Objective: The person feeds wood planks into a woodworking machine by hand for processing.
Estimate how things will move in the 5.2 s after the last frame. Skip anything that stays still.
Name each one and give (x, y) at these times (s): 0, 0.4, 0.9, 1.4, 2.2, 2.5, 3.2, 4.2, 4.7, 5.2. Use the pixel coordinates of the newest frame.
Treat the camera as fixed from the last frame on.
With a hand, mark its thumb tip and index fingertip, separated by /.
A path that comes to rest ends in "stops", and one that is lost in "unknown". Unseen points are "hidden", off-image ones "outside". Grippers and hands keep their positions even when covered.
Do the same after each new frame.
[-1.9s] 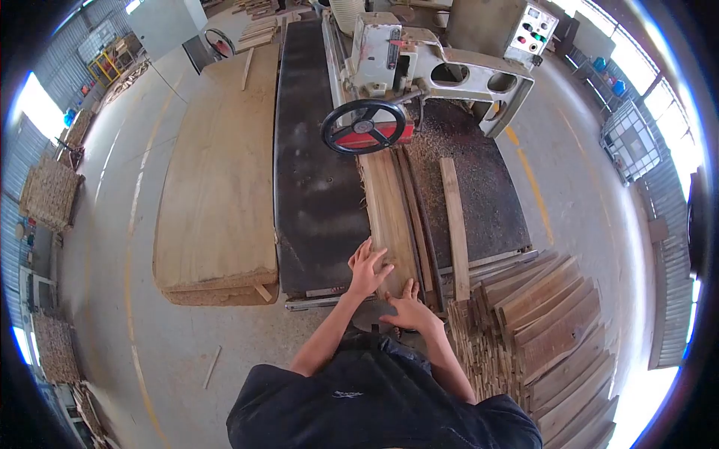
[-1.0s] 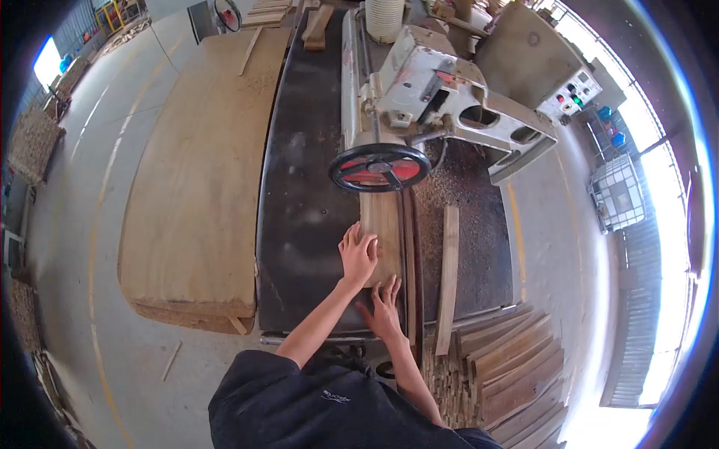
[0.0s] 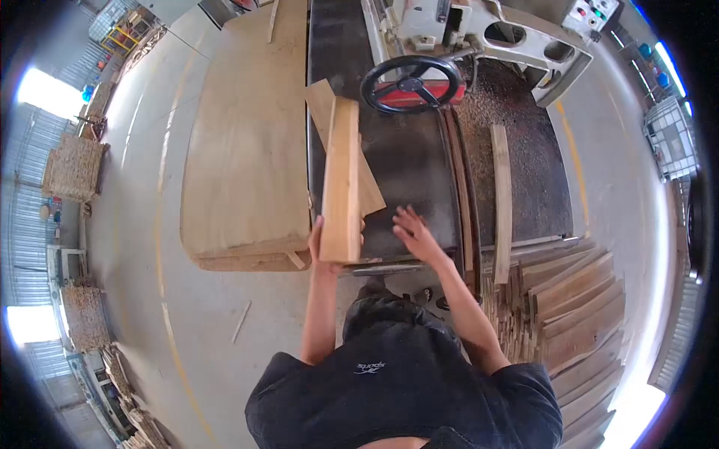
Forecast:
thick bark-edged plank: (342, 180) (462, 219) (451, 154) (416, 128) hidden hidden hidden hidden hidden hidden
flat light-brown board: (326, 118) (326, 118) (326, 118) (326, 118) (362, 227) (417, 216) (434, 182) (424, 137) (414, 124) hidden
wavy-edged narrow plank: hidden hidden hidden hidden hidden hidden hidden outside outside (319, 115)
long narrow wood strip: (502, 202) (502, 202) (502, 202) (502, 202) (502, 202) (502, 202) (502, 202) (502, 202) (502, 202) (501, 167)
left hand: (318, 217)/(349, 204) (437, 257)/(422, 237) (450, 191)/(437, 170) (409, 139)/(402, 128) (343, 259)/(355, 249) (410, 256)/(390, 239) (451, 211)/(434, 186) (439, 166)/(425, 145) (356, 116)/(327, 111) (318, 146)/(341, 137)
right hand: (396, 231)/(398, 214) (426, 290)/(441, 267) (420, 251)/(440, 225) (412, 190)/(429, 162) (419, 272)/(420, 260) (419, 294)/(422, 282) (417, 277)/(431, 248) (408, 242)/(426, 208) (405, 187)/(419, 154) (489, 192)/(501, 185)

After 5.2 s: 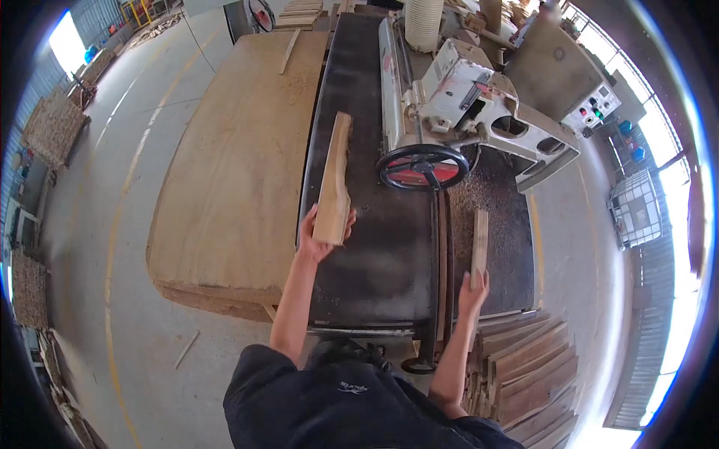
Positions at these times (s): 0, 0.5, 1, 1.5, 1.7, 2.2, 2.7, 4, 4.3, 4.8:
wavy-edged narrow plank: (335, 180) (363, 280) (391, 322) (415, 313) (406, 308) (378, 304) (364, 314) (402, 298) (402, 290) (420, 270)
long narrow wood strip: (480, 249) (475, 264) (470, 281) (400, 274) (387, 272) (394, 266) (395, 275) (386, 273) stops
left hand: (320, 207)/(343, 201) (328, 298)/(353, 291) (362, 339)/(345, 318) (391, 343)/(371, 320) (387, 340)/(369, 315) (392, 348)/(370, 310) (391, 329)/(390, 310) (384, 324)/(378, 306) (386, 324)/(377, 305) (377, 324)/(362, 301)
right hand: (468, 273)/(479, 267) (462, 313)/(481, 304) (457, 333)/(471, 325) (403, 344)/(413, 333) (391, 340)/(397, 326) (387, 336)/(383, 334) (396, 359)/(392, 353) (400, 338)/(400, 323) (399, 330)/(399, 317) (403, 325)/(412, 310)

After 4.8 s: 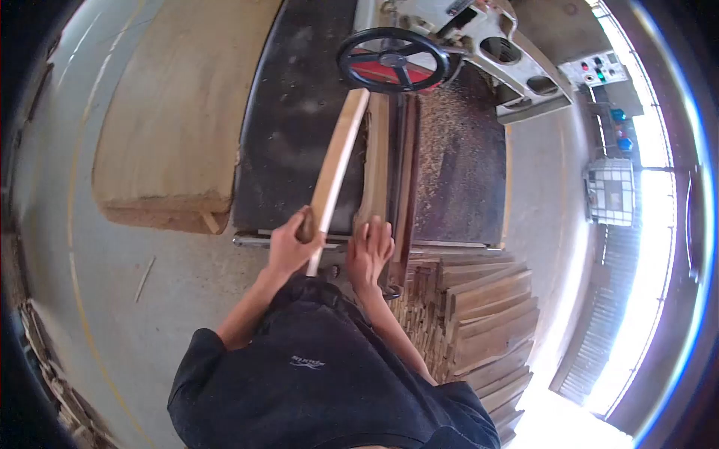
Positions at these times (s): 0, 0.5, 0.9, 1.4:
wavy-edged narrow plank: (376, 166) (388, 117) hidden hidden
long narrow wood strip: (336, 177) (332, 162) (334, 165) (339, 213)
left hand: (323, 235)/(308, 206) (314, 221)/(309, 184) (310, 211)/(319, 191) (325, 267)/(318, 228)
right hand: (355, 240)/(367, 223) (369, 153)/(378, 142) (378, 111)/(380, 107) (341, 276)/(340, 266)

